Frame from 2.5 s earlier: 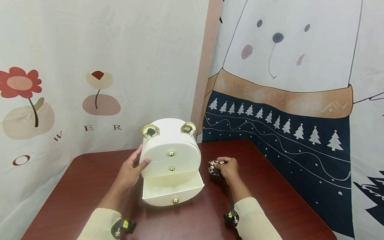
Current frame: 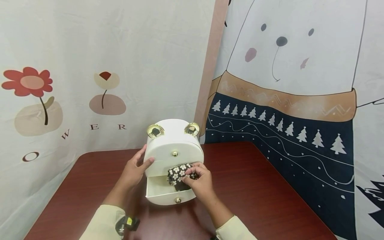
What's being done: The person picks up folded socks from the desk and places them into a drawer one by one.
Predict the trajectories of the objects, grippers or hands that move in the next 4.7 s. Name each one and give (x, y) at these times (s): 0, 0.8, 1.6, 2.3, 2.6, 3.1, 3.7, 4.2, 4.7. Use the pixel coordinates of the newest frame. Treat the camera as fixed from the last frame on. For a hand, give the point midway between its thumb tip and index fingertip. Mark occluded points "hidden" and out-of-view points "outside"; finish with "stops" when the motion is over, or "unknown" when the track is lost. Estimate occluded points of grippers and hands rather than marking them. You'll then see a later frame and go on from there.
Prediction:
folded brown floral socks: (182, 176) (177, 185) (174, 184) (175, 184) (176, 184) (176, 184) (176, 183) (176, 179) (174, 177)
right hand: (178, 178) (177, 184) (167, 190) (169, 191) (172, 197) (172, 205) (171, 206) (172, 199) (171, 195)

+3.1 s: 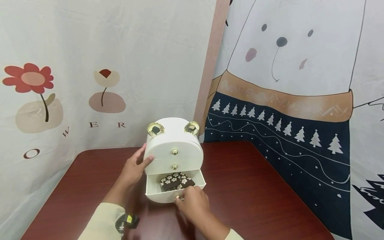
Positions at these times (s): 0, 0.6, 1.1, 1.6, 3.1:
cream drawer with gold knob: (176, 189) (175, 188) (175, 184) (174, 181) (173, 178)
right hand: (171, 203) (171, 203) (171, 197) (171, 192) (171, 186)

